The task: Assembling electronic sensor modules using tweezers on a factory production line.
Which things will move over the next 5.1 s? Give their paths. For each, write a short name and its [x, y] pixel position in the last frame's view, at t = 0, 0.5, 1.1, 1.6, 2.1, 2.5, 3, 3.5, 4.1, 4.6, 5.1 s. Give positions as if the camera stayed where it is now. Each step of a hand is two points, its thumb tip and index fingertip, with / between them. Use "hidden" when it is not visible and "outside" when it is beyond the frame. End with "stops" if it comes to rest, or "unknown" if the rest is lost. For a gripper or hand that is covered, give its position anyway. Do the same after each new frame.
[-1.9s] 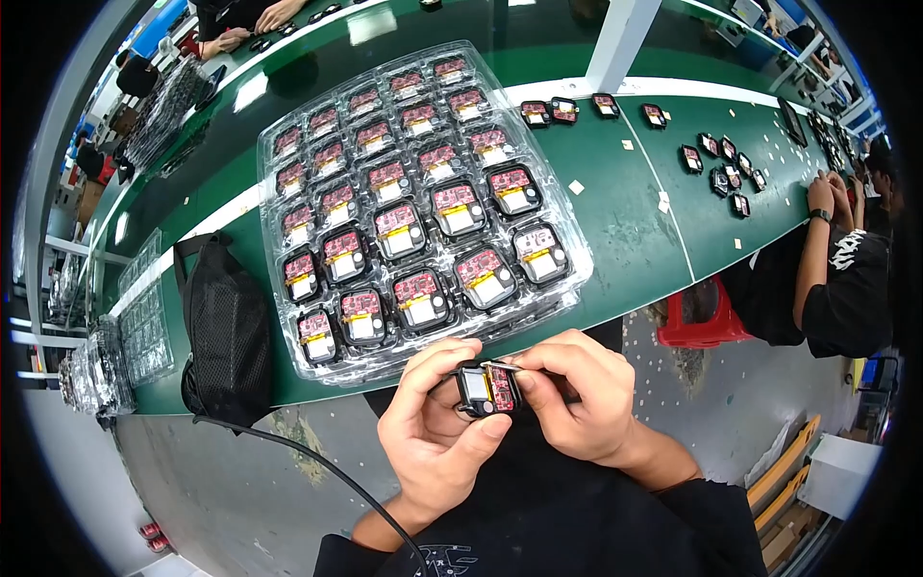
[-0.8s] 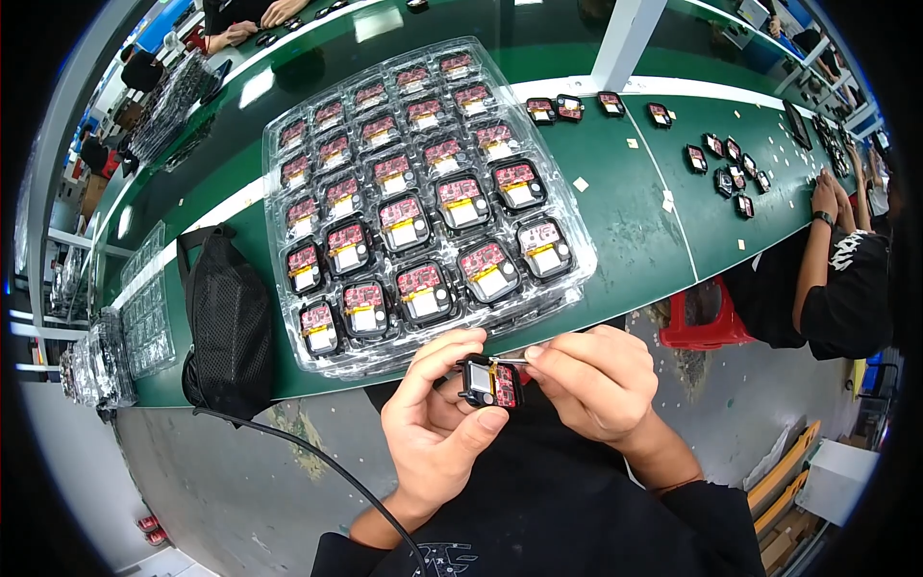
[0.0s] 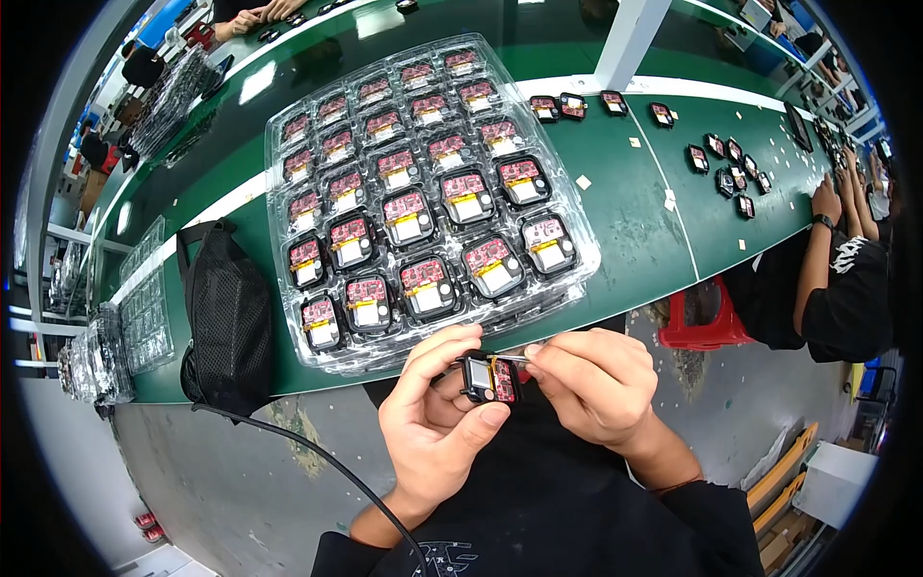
black sensor module with red board: [491, 379] [491, 377] [492, 380] [494, 380] [492, 379] [489, 384] [488, 381] [488, 383] [483, 387] [486, 381] [201, 141]
metal tweezers: [515, 358] [514, 356] [512, 358] [512, 360] [509, 360] [512, 364] [509, 368] [508, 366] [510, 371] [507, 362] [625, 246]
right hand: [530, 366]/[533, 347] [528, 363]/[533, 346] [524, 368]/[529, 350] [526, 367]/[532, 350] [521, 368]/[527, 354] [536, 372]/[531, 356] [525, 379]/[527, 365] [525, 377]/[524, 361] [523, 379]/[527, 362] [526, 369]/[526, 360] [620, 254]/[628, 244]

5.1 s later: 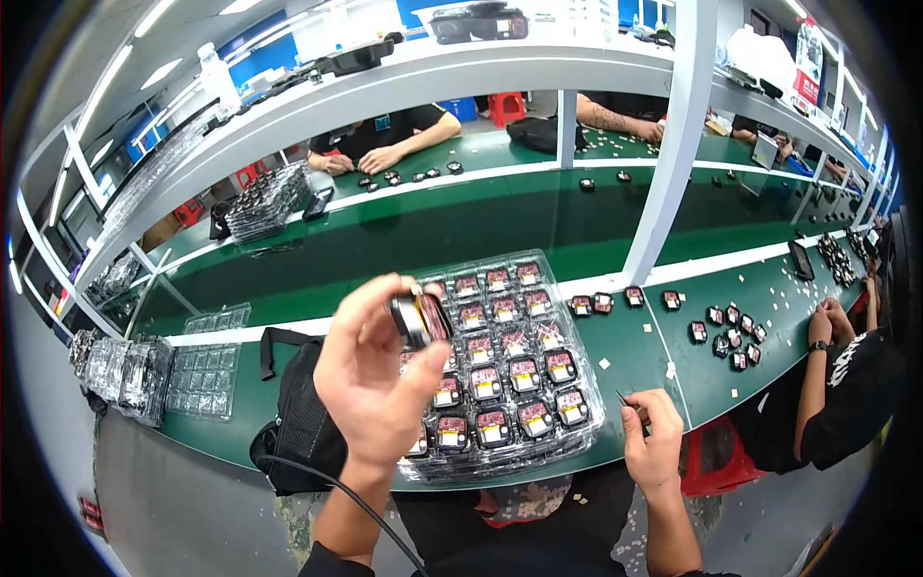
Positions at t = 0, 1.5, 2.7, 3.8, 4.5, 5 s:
metal tweezers: [627, 404] [612, 337] [697, 340] [671, 367] [602, 447] [558, 473]
black sensor module with red board: hidden hidden hidden [655, 370] [562, 486] [540, 481]
bunch of black sensor modules: [730, 335] [730, 335] [688, 329] [610, 357] stops
left hand: [447, 349]/[392, 276] [534, 176]/[533, 121] [557, 518]/[566, 512] [565, 536]/[584, 524] [559, 507]/[559, 464] [549, 500]/[533, 456]
right hand: [624, 409]/[630, 402] [610, 348]/[618, 325] [691, 327]/[691, 317] [662, 367]/[669, 367] [573, 479]/[584, 441] [579, 483]/[579, 463]

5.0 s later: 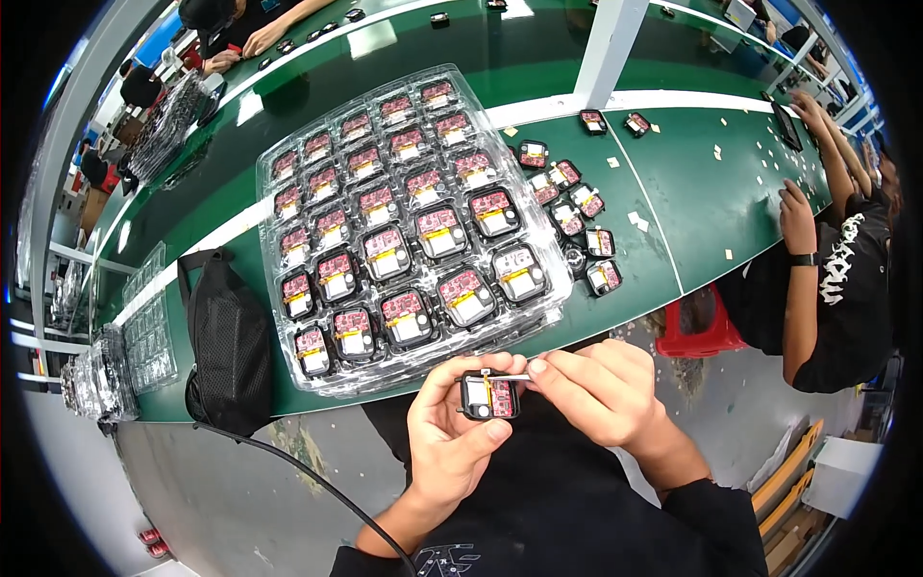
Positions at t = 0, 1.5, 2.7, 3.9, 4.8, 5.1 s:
metal tweezers: [515, 376] [505, 378] [514, 385] [614, 289] stops
black sensor module with red board: [489, 395] [481, 394] [488, 402] [257, 279] [284, 245] [288, 244]
left hand: [505, 426]/[475, 357] [507, 421]/[468, 357] [511, 428]/[473, 363] [284, 293]/[240, 263] [297, 252]/[278, 256] [302, 252]/[284, 239]
right hand: [546, 386]/[541, 363] [517, 391]/[523, 375] [527, 393]/[529, 378] [598, 293]/[621, 275] stops

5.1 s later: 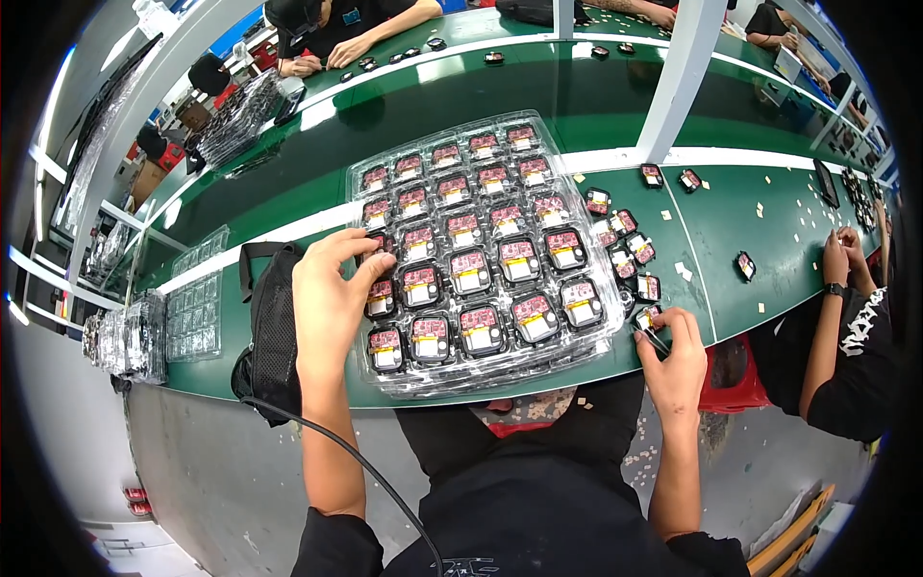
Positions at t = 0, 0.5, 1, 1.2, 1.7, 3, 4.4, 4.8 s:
metal tweezers: [655, 338] [655, 341] [666, 419] [606, 473] [584, 450] [567, 396] [542, 409] [538, 406]
black sensor module with red board: [646, 319] [650, 321] [666, 354] [582, 412] [543, 406] [519, 429] [521, 422] [524, 418]
left hand: [385, 258]/[369, 243] [373, 255]/[374, 236] [384, 277]/[365, 239] [499, 435]/[506, 366] [554, 431]/[524, 397] [517, 485]/[510, 395] [513, 464]/[512, 383] [528, 456]/[515, 379]
right hand: [646, 336]/[662, 322] [649, 338]/[664, 324] [637, 381]/[671, 361] [568, 435]/[593, 413] [525, 446]/[547, 414] [546, 428]/[550, 383] [552, 419]/[563, 404] [550, 418]/[558, 400]

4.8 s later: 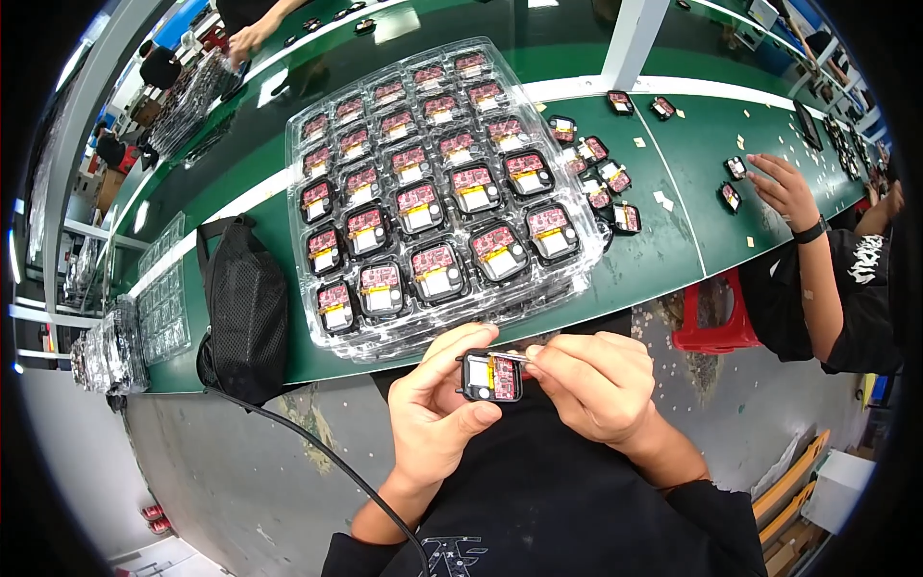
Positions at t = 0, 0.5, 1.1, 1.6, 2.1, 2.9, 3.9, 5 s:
metal tweezers: [513, 358] [518, 358] [515, 356] [513, 356] [518, 361] [520, 367] [512, 366] [641, 235]
black sensor module with red board: [492, 376] [495, 378] [492, 376] [492, 375] [491, 378] [487, 385] [489, 383] [348, 189]
left hand: [507, 418]/[484, 329] [508, 416]/[484, 326] [508, 409]/[480, 324] [505, 403]/[484, 326] [506, 407]/[485, 330] [506, 416]/[485, 338] [508, 412]/[483, 336] [372, 189]/[350, 177]
right hand: [529, 371]/[535, 349] [539, 369]/[541, 351] [540, 366]/[541, 346] [540, 370]/[536, 349] [548, 372]/[540, 354] [546, 374]/[541, 361] [541, 377]/[535, 362] [630, 240]/[639, 220]

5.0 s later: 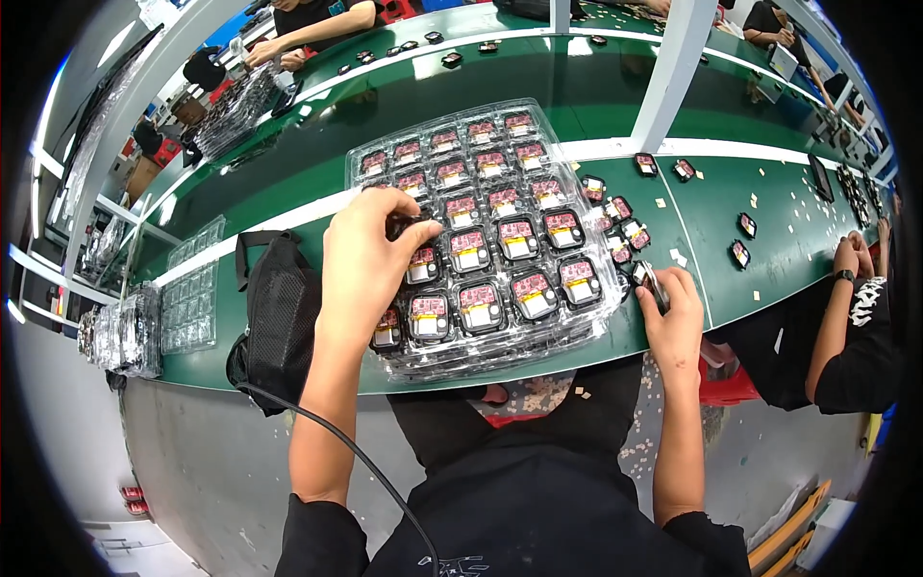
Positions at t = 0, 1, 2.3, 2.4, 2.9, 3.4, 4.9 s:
metal tweezers: [656, 288] [680, 299] [578, 401] [576, 390] [550, 373] [550, 375] [595, 361]
black sensor module with red board: [642, 274] [663, 280] [539, 385] [526, 380] [527, 384] [528, 387] [514, 398]
left hand: [428, 228]/[409, 214] [411, 238]/[415, 209] [539, 430]/[529, 346] [518, 419]/[508, 343] [524, 421]/[514, 348] [528, 426]/[513, 353] [516, 447]/[497, 366]
right hand: [646, 293]/[656, 276] [657, 298]/[666, 289] [543, 431]/[564, 386] [542, 412]/[566, 373] [561, 388]/[572, 363] [561, 387]/[569, 367] [593, 362]/[602, 349]

